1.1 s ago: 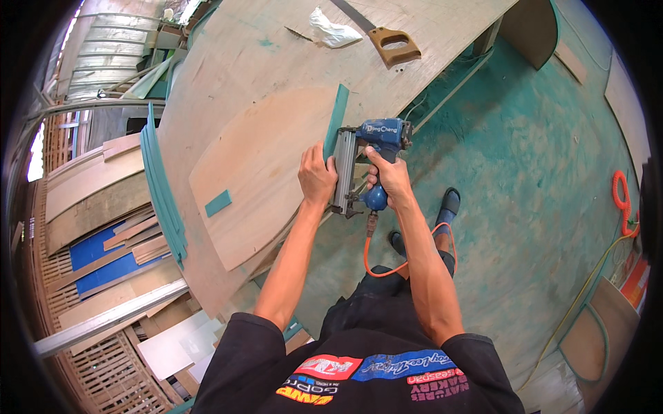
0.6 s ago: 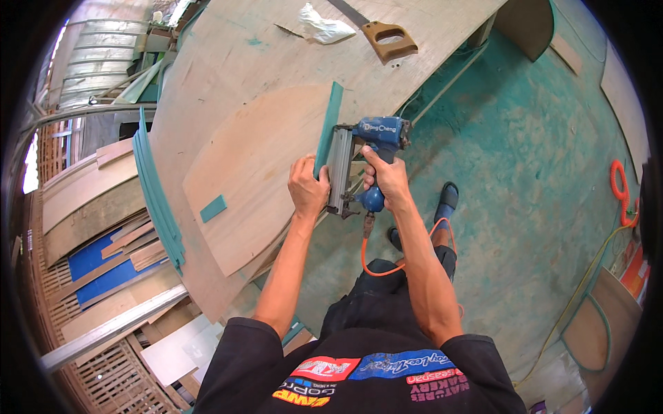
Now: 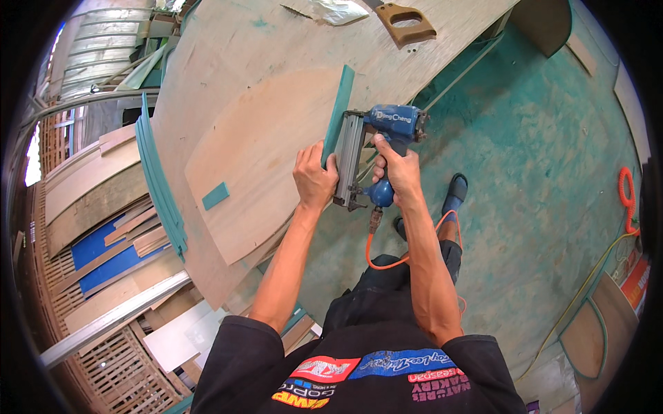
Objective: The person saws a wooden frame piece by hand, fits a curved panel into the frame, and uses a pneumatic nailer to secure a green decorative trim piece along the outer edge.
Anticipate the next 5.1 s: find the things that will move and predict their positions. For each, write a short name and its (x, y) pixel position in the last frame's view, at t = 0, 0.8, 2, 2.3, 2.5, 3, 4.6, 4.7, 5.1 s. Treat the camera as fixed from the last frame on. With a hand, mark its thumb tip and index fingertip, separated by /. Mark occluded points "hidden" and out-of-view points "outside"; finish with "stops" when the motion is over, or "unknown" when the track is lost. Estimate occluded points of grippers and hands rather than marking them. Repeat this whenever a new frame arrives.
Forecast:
left hand: (331, 157)/(325, 142) (331, 152)/(326, 137) (331, 146)/(323, 132) (331, 144)/(323, 130) (332, 144)/(324, 129) (331, 143)/(324, 128) (327, 133)/(323, 112) (327, 134)/(322, 113) (325, 137)/(320, 118)

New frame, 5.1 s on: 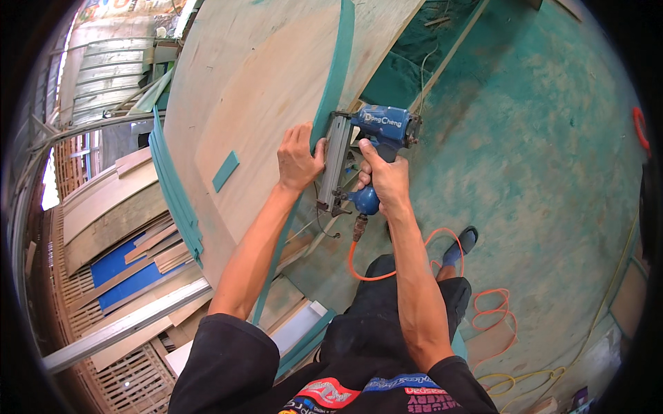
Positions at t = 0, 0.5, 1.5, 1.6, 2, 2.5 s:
blue pneumatic nailer: (370, 141) (370, 143) (371, 147) (371, 148) (368, 168) (365, 166)
long green trim strip: (321, 122) (321, 123) (316, 130) (311, 139) (309, 143) (306, 146)
left hand: (319, 142)/(313, 125) (320, 141)/(314, 124) (314, 156)/(301, 135) (307, 167)/(294, 146) stops
right hand: (363, 142)/(366, 154) (363, 143)/(365, 155) (363, 148)/(364, 158) (364, 150)/(362, 158) (363, 170)/(358, 175) (362, 166)/(358, 173)

